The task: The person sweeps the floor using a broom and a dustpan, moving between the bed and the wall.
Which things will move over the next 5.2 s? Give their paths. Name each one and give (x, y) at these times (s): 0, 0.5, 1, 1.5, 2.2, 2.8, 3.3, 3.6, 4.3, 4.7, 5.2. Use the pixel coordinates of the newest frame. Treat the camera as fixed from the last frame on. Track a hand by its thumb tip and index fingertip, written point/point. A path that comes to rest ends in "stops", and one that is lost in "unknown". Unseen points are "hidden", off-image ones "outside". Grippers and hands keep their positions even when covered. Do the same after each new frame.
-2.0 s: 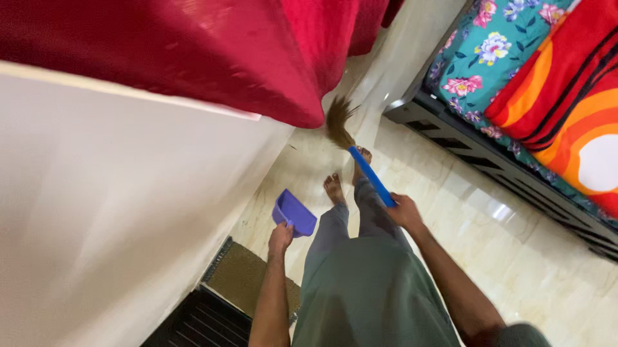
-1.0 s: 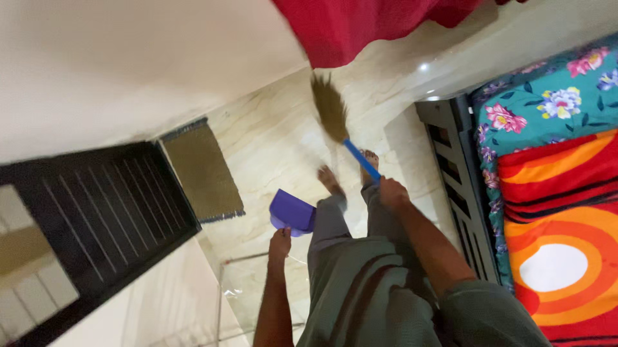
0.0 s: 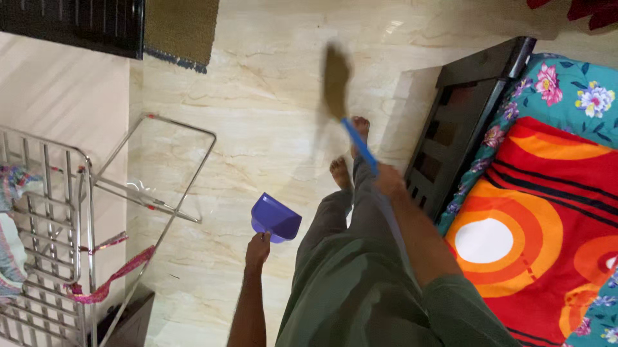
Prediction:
grass broom with blue handle: (347, 123) (344, 126) (361, 119) (411, 52) (349, 17) outside outside outside (224, 14) outside (230, 11)
purple plastic dustpan: (275, 219) (274, 208) (278, 210) (305, 156) (282, 140) (272, 103) (304, 125) (292, 89) (290, 111) (264, 105) (266, 117)
left hand: (269, 228)/(267, 234) (271, 219)/(270, 226) (277, 222)/(279, 232) (306, 171)/(308, 182) (284, 153)/(287, 165) (278, 118)/(284, 131) (305, 128)/(314, 144) (303, 96)/(312, 112) (297, 118)/(309, 132) (274, 112)/(286, 122) (276, 124)/(287, 135)
right hand: (375, 174)/(375, 163) (411, 209)/(410, 189) (392, 169)/(396, 167) (467, 146)/(463, 129) (392, 72)/(391, 65) (397, 0)/outside outside outside outside outside outside

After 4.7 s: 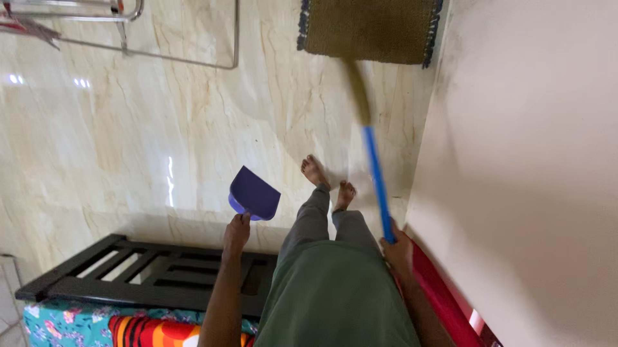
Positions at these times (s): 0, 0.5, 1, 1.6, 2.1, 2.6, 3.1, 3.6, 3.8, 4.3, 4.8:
grass broom with blue handle: (369, 133) (329, 140) (314, 115) (312, 83) outside (232, 9) outside outside outside outside outside
purple plastic dustpan: (254, 195) (245, 194) (247, 186) (231, 177) (239, 137) (224, 144) (215, 104) (235, 80) (253, 83) (258, 82) (321, 108)
left hand: (248, 213)/(244, 217) (239, 213)/(235, 217) (242, 202)/(241, 208) (234, 194)/(235, 200) (242, 156)/(245, 165) (226, 156)/(233, 165) (220, 115)/(229, 127) (246, 88)/(257, 102) (259, 87)/(271, 100) (272, 89)/(288, 95) (327, 111)/(342, 116)
right hand: (382, 236)/(391, 215) (349, 202)/(348, 188) (368, 219)/(372, 196) (331, 135)/(330, 134) (345, 72)/(339, 56) (288, 45)/(289, 43) outside outside outside outside outside

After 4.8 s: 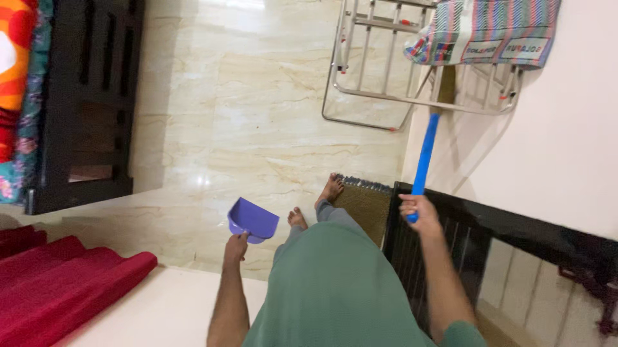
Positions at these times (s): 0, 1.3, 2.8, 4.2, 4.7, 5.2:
grass broom with blue handle: (434, 120) (253, 195) (230, 222) (191, 204) outside (108, 147)
purple plastic dustpan: (253, 221) (236, 282) (260, 272) (196, 262) (160, 232) (161, 229)
left hand: (248, 228)/(246, 237) (235, 296)/(239, 301) (267, 291)/(275, 294) (197, 277)/(207, 284) (161, 246)/(173, 254) (161, 240)/(172, 247)
right hand: (402, 193)/(414, 197) (336, 258)/(338, 255) (295, 223)/(298, 221) (240, 202)/(243, 203) (231, 67)/(229, 67) (202, 140)/(206, 141)

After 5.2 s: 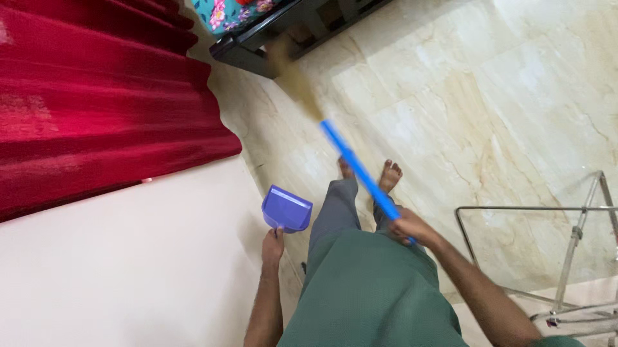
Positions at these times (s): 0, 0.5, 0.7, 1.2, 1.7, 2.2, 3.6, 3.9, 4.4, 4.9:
grass broom with blue handle: (328, 127) (386, 116) (504, 106) (342, 90) (371, 54) outside outside (582, 24) (518, 29) outside
purple plastic dustpan: (286, 210) (249, 183) (248, 157) (281, 97) (287, 90) (325, 47) (357, 66) (366, 60) (418, 5) outside
left hand: (280, 224)/(279, 229) (242, 197)/(242, 206) (238, 169)/(237, 179) (266, 117)/(266, 123) (274, 103)/(268, 111) (312, 58)/(305, 69) (342, 72)/(332, 78) (349, 65)/(339, 69) (403, 9)/(387, 16) outside
right hand: (390, 221)/(391, 226) (388, 172)/(382, 176) (449, 159)/(441, 163) (388, 185)/(388, 187) (399, 90)/(394, 91) (551, 62)/(547, 65) (469, 78)/(474, 79) (525, 63)/(527, 60) (484, 128)/(482, 129) outside

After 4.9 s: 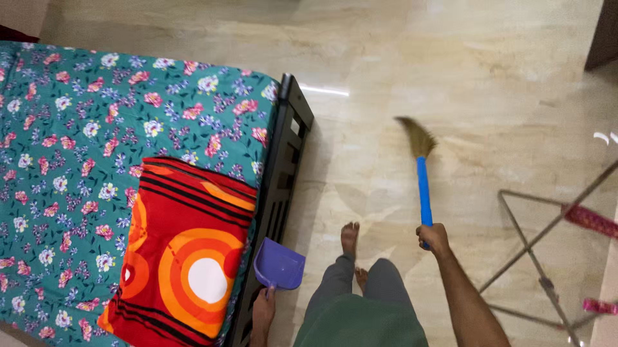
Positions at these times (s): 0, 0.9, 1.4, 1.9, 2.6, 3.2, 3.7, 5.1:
grass broom with blue handle: (422, 162) (372, 74) (317, 56) outside (280, 45) (292, 70) (290, 68) (297, 37)
purple plastic dustpan: (279, 265) (273, 112) (247, 72) (223, 50) (215, 33) (207, 61) (208, 60) (208, 42)
left hand: (274, 279)/(271, 282) (288, 144)/(289, 145) (258, 97)/(256, 100) (231, 70)/(231, 75) (226, 53)/(224, 55) (229, 73)/(228, 72) (230, 70)/(229, 70) (231, 65)/(231, 65)
right hand: (417, 230)/(417, 233) (434, 139)/(436, 140) (384, 75)/(385, 74) (373, 40)/(372, 44) (359, 4)/(356, 7) (340, 29)/(344, 32) (332, 26)/(335, 26) (326, 66)/(329, 66)

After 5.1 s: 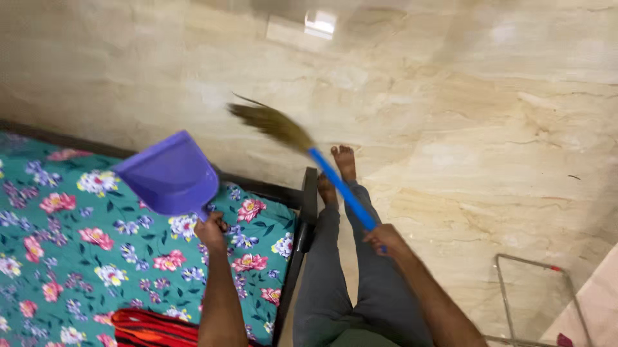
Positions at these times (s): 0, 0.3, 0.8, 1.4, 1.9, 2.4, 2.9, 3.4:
grass broom with blue handle: (315, 153) (459, 134) (384, 152) (595, 88) outside outside outside outside
purple plastic dustpan: (172, 176) (214, 178) (273, 207) (301, 155) (315, 78) outside outside outside
left hand: (219, 213)/(218, 216) (243, 226)/(250, 226) (296, 252)/(290, 256) (313, 213)/(312, 209) (320, 140)/(323, 142) outside outside outside
right hand: (365, 237)/(367, 235) (443, 226)/(441, 224) (419, 272)/(418, 275) (528, 174)/(518, 180) (470, 137)/(468, 138) (539, 18)/(531, 22) outside outside

